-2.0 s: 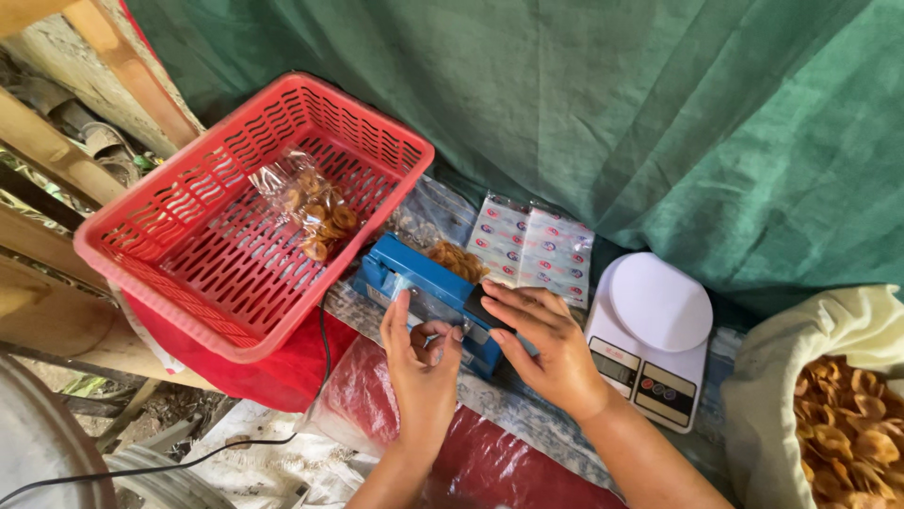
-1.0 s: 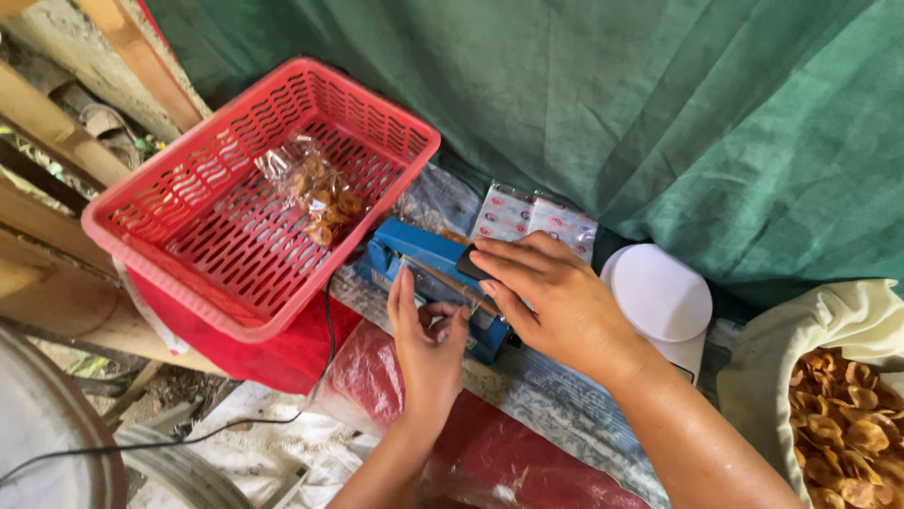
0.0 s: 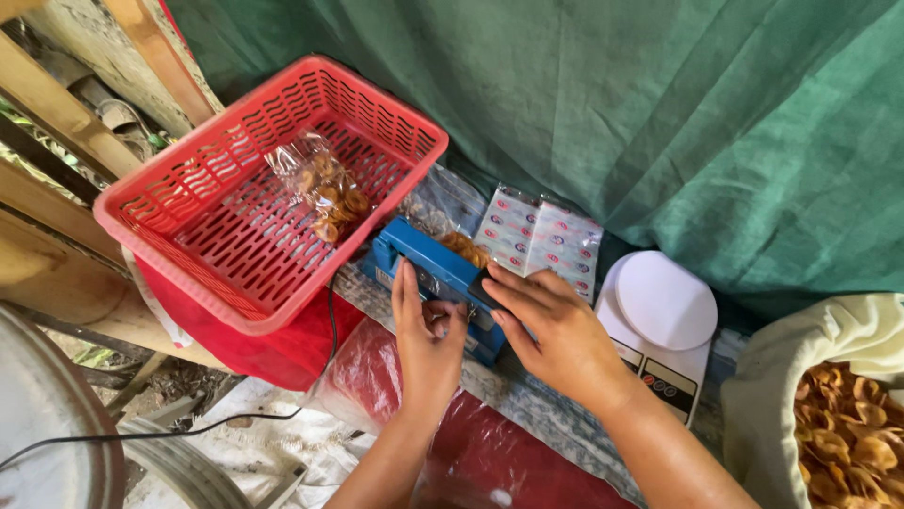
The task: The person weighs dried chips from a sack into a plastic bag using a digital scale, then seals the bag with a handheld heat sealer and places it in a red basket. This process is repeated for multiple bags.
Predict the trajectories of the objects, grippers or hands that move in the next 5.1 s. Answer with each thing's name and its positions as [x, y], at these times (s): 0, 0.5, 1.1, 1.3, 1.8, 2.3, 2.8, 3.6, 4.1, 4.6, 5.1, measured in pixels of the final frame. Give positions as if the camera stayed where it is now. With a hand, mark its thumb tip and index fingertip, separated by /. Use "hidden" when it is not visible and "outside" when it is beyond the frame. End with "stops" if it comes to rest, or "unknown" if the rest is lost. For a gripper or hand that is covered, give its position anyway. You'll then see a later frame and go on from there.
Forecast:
blue heat sealer: [435, 283] [435, 281] [434, 278] [434, 278] [433, 279] [450, 283] [476, 296] stops
clear bag filled with chips: [455, 246] [453, 246] [455, 246] [454, 245] [456, 243] [459, 283] [616, 317] [645, 310] [651, 330] [361, 112] [378, 160]
small clear plastic bag: hidden hidden hidden hidden hidden hidden hidden hidden hidden [548, 292] [556, 275]
left hand: [458, 308]/[404, 259] [427, 305]/[418, 294] [446, 294]/[451, 305] [451, 297]/[455, 309] [452, 295]/[457, 307] [459, 292]/[466, 299] [636, 296]/[633, 309] [644, 311]/[656, 298] [664, 312]/[672, 304] [353, 64]/[338, 53] [568, 252]/[566, 192]
right hand: [496, 316]/[488, 280] [489, 322]/[487, 288] [499, 317]/[490, 286] [498, 317]/[489, 286] [499, 315]/[490, 283] [508, 290]/[511, 231] [577, 346]/[597, 334] [657, 320]/[637, 304] [677, 350]/[647, 310] [584, 320]/[579, 303] [579, 311]/[569, 282]

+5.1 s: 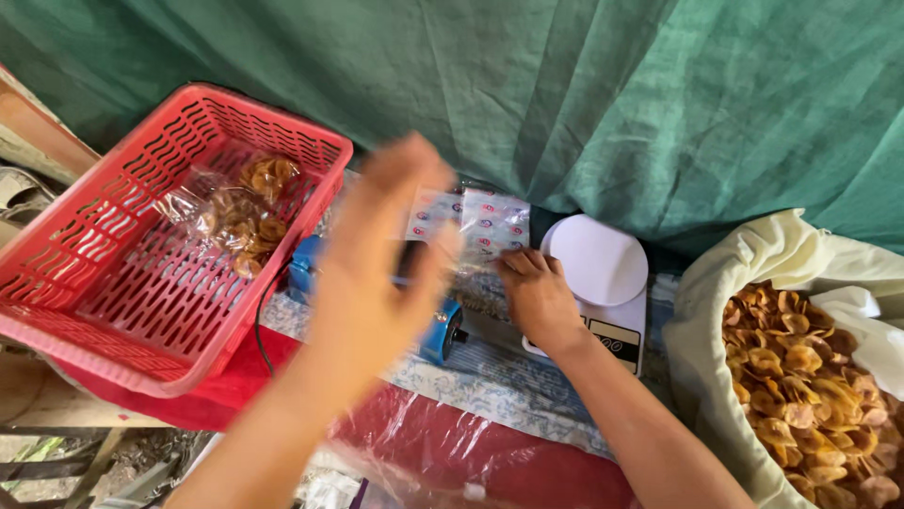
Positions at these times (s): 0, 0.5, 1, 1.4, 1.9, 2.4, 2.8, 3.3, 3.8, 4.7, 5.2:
small clear plastic bag: [483, 259] [539, 241] [606, 221] [588, 246] [573, 262] [566, 270] [572, 258] [574, 272] [573, 278] [653, 282] [658, 291]
left hand: [452, 235]/[434, 176] [603, 322]/[602, 287] [565, 221]/[568, 212] [557, 236]/[552, 250] [556, 239]/[561, 261] [556, 238]/[556, 261] [566, 253]/[560, 269] [569, 253]/[562, 268] [553, 244]/[546, 273] [626, 260]/[648, 238] [643, 268]/[661, 255]
right hand: [511, 289]/[496, 263] [544, 288]/[538, 274] [671, 229]/[660, 225] [616, 249]/[633, 231] [564, 270]/[585, 243] [560, 275]/[571, 246] [568, 277]/[580, 241] [592, 262]/[604, 232] [593, 265]/[600, 259] [807, 311]/[794, 298] [831, 332]/[839, 322]

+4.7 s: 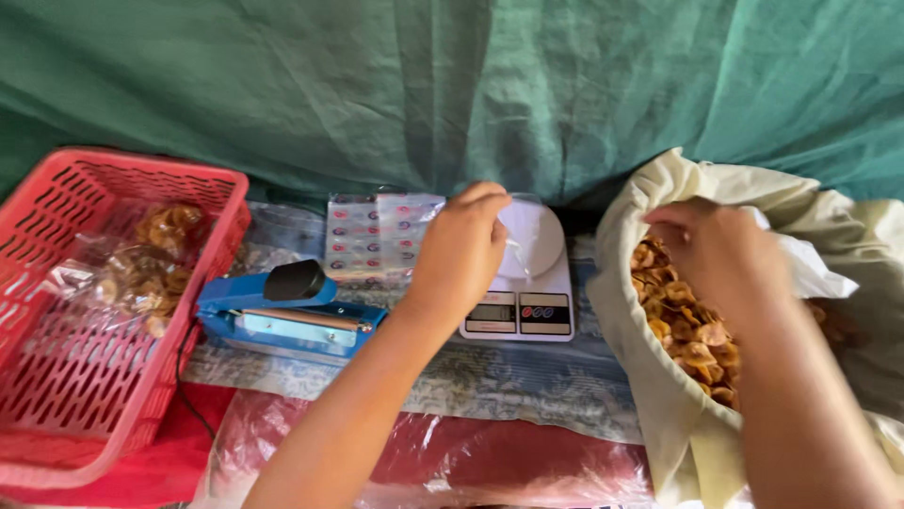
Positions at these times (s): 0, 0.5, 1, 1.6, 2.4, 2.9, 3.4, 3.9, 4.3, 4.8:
small clear plastic bag: [520, 240] [535, 247] [546, 254] [545, 226] [563, 237] [558, 224] [559, 229] [552, 231] [563, 240] [547, 232]
dried chip: hidden hidden hidden hidden hidden hidden hidden [694, 264] [568, 199] hidden
left hand: [493, 226]/[507, 202] [518, 230]/[531, 214] [525, 241]/[539, 222] [532, 207]/[529, 204] [540, 231]/[549, 213] [532, 220]/[541, 194] [532, 216]/[539, 191] [528, 216]/[535, 196] [536, 223]/[543, 200] [525, 214]/[531, 192]
right hand: [664, 235]/[656, 227] [695, 249]/[703, 239] [543, 228]/[555, 212] [693, 262]/[689, 254] [585, 218]/[585, 205] [687, 247]/[694, 245] [608, 211]/[607, 192] [707, 270]/[702, 263] [578, 206]/[571, 178] [679, 291]/[686, 278]

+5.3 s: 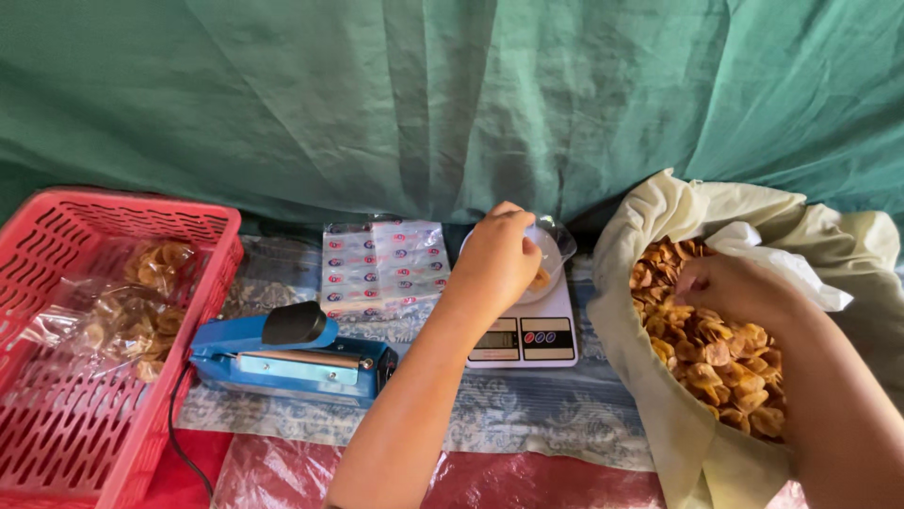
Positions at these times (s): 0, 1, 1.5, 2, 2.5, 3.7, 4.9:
left hand: [524, 243]/[530, 221] [528, 243]/[534, 220] [534, 250]/[537, 231] [526, 244]/[531, 218] [529, 250]/[535, 233] [539, 252]/[541, 239] [542, 258]/[546, 239]
right hand: [676, 301]/[683, 298] [675, 297]/[681, 290] [658, 225]/[650, 209] [674, 243]/[677, 239] [699, 245]/[694, 232] [627, 233]/[621, 222] [571, 244]/[562, 219]

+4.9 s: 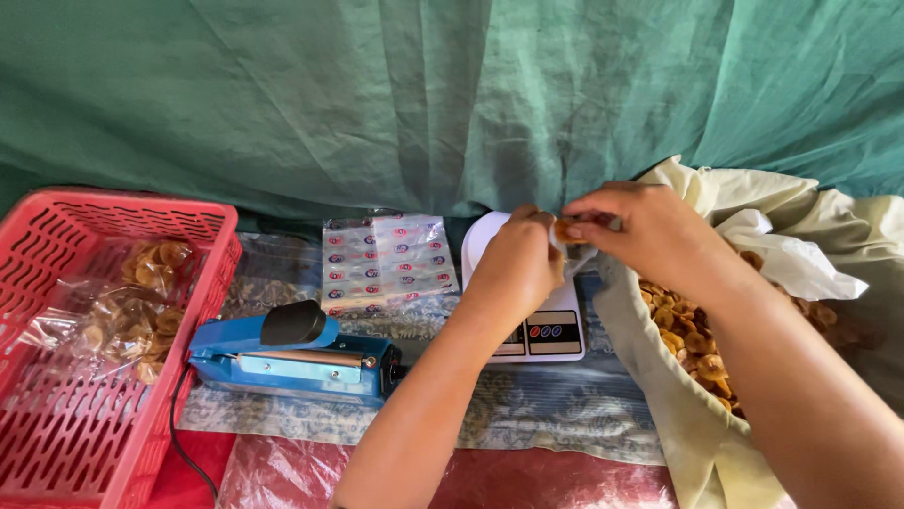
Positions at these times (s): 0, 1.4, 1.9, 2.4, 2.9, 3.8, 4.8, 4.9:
small clear plastic bag: [569, 252] [549, 254] [528, 245] [553, 241] [541, 244] [544, 253] [554, 242] [552, 244]
left hand: [549, 247]/[553, 227] [541, 238]/[537, 210] [510, 221]/[511, 199] [514, 226]/[521, 203] [517, 228]/[519, 213] [523, 215]/[505, 222] [534, 207]/[537, 200] [529, 212]/[536, 205]
right hand: [579, 232]/[569, 207] [565, 227]/[550, 201] [566, 244]/[555, 241] [597, 234]/[586, 213] [699, 290]/[701, 285] [568, 244]/[578, 244] [671, 315]/[671, 304] [673, 316]/[672, 306]

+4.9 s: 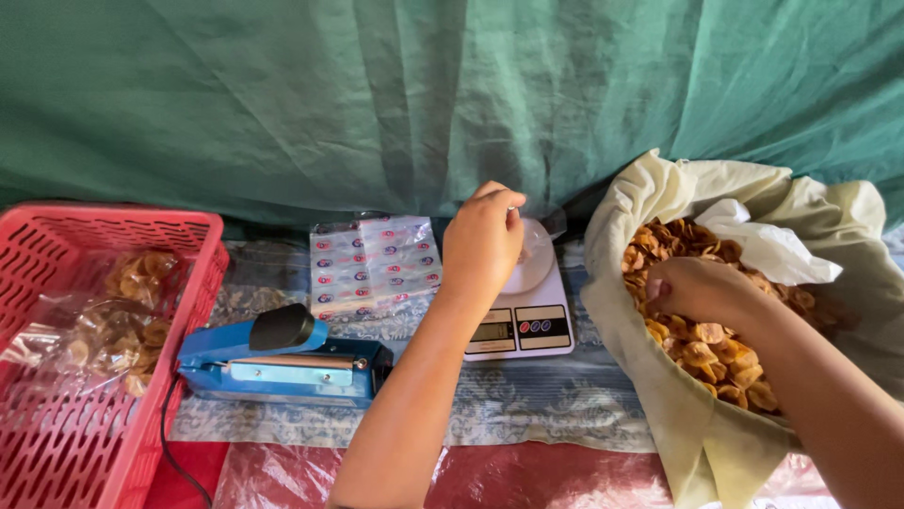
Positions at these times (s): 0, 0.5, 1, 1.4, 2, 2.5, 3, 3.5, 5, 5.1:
small clear plastic bag: [535, 240] [533, 252] [523, 246] [536, 250] [534, 244] [539, 242] [541, 245] [537, 245] [547, 228] [550, 227]
left hand: [513, 210]/[519, 203] [510, 221]/[521, 204] [500, 213]/[507, 198] [514, 227]/[522, 211] [509, 224]/[517, 208] [513, 224]/[520, 209] [517, 222]/[524, 208] [512, 224]/[521, 209] [536, 211]/[541, 201] [540, 215]/[546, 205]
right hand: [655, 308]/[654, 299] [552, 212]/[555, 202] [643, 303]/[626, 276] [654, 249]/[643, 236] [630, 269]/[628, 262] [652, 261]/[650, 253] [681, 229]/[685, 237] [675, 273]/[675, 270] [559, 211]/[552, 182] [562, 208]/[554, 179]

